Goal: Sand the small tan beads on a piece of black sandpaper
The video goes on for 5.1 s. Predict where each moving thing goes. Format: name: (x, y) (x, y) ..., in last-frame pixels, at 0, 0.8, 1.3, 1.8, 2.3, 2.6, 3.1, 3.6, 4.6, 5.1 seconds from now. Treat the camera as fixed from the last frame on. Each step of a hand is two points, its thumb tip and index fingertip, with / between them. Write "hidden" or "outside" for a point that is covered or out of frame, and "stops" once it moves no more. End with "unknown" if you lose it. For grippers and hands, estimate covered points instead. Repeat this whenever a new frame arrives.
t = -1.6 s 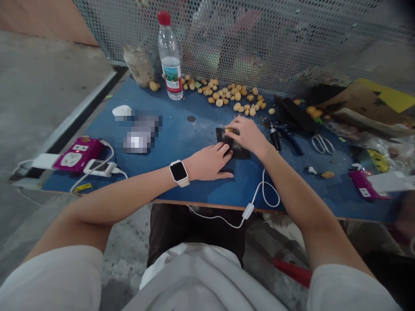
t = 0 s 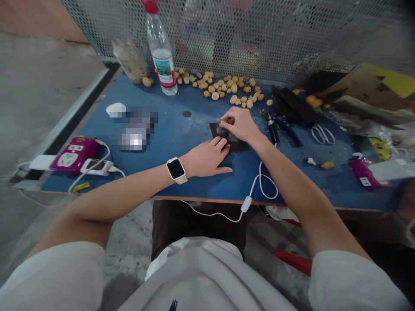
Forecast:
small tan bead: (224, 122) (222, 131) (225, 121) (221, 131) (224, 124) (222, 127) (222, 127) (219, 125) (217, 127) (220, 129)

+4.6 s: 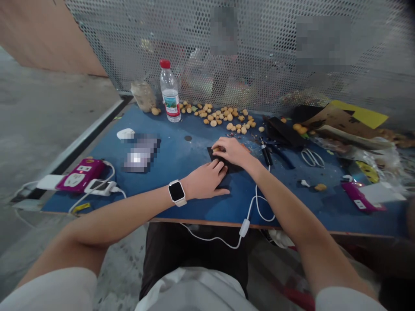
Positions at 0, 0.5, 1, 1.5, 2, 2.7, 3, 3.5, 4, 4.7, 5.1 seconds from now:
small tan bead: (216, 149) (218, 151) (220, 143) (229, 137) (234, 133) (225, 142) (221, 151) (223, 151) (228, 155) (234, 156) (226, 152)
right hand: (215, 153)/(211, 153) (216, 153)/(213, 153) (215, 146)/(213, 144) (230, 138)/(227, 128) (234, 130)/(228, 125) (220, 143)/(222, 140) (218, 154)/(215, 151) (219, 153)/(218, 152) (225, 157)/(224, 155) (231, 158)/(230, 157) (224, 153)/(221, 149)

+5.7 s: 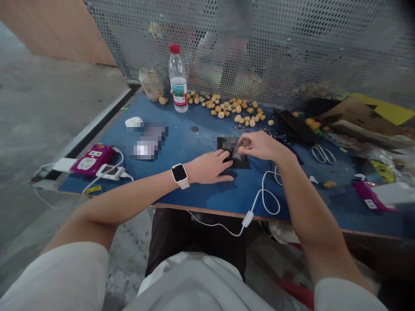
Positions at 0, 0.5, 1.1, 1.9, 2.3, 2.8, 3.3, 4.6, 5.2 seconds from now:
small tan bead: (242, 149) (230, 146) (237, 146) (232, 149) (234, 145) (232, 149) (235, 142) stops
right hand: (239, 151)/(238, 148) (230, 148)/(226, 144) (234, 147)/(232, 146) (230, 152)/(230, 150) (230, 147)/(228, 148) stops

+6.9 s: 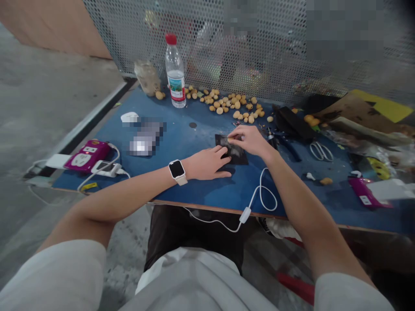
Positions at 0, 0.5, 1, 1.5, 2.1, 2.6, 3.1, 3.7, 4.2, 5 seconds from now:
small tan bead: (230, 139) (226, 137) (232, 135) (238, 126) (241, 125) (235, 129) (227, 132) (229, 131) (225, 132) (229, 129)
black sandpaper sheet: (231, 149) (231, 149) (229, 147) (226, 147) (229, 148) (223, 143) (221, 139) (223, 142) (218, 127) (222, 131)
left hand: (230, 174)/(229, 159) (230, 174)/(230, 159) (226, 155)/(222, 146) (221, 146)/(218, 136) (216, 153)/(222, 131) (216, 147)/(222, 140) (215, 139)/(218, 132) (216, 146)/(219, 136) (214, 136)/(215, 129) (218, 128)/(222, 133)
right hand: (227, 140)/(224, 140) (224, 137)/(221, 137) (229, 137)/(227, 135) (236, 130)/(236, 124) (235, 129)/(237, 119) (230, 131)/(231, 127) (225, 135)/(223, 130) (227, 135)/(225, 128) (221, 136)/(221, 129) (223, 134)/(224, 128)

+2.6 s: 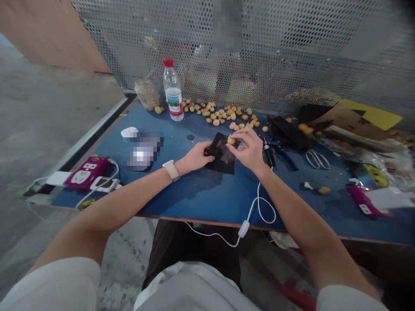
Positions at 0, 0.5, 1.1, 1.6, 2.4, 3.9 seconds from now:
small tan bead: (231, 141) (224, 144) (226, 143) (222, 144) (226, 141) (225, 141)
black sandpaper sheet: (220, 154) (219, 150) (220, 154) (215, 140) (219, 143) (218, 144)
left hand: (214, 158)/(220, 151) (213, 151)/(216, 143) (214, 158)/(216, 148) (212, 149)/(212, 142) (216, 141)/(219, 145) (216, 144)/(220, 146)
right hand: (227, 143)/(227, 139) (222, 147)/(220, 142) (224, 147)/(222, 141) (219, 148)/(219, 141) stops

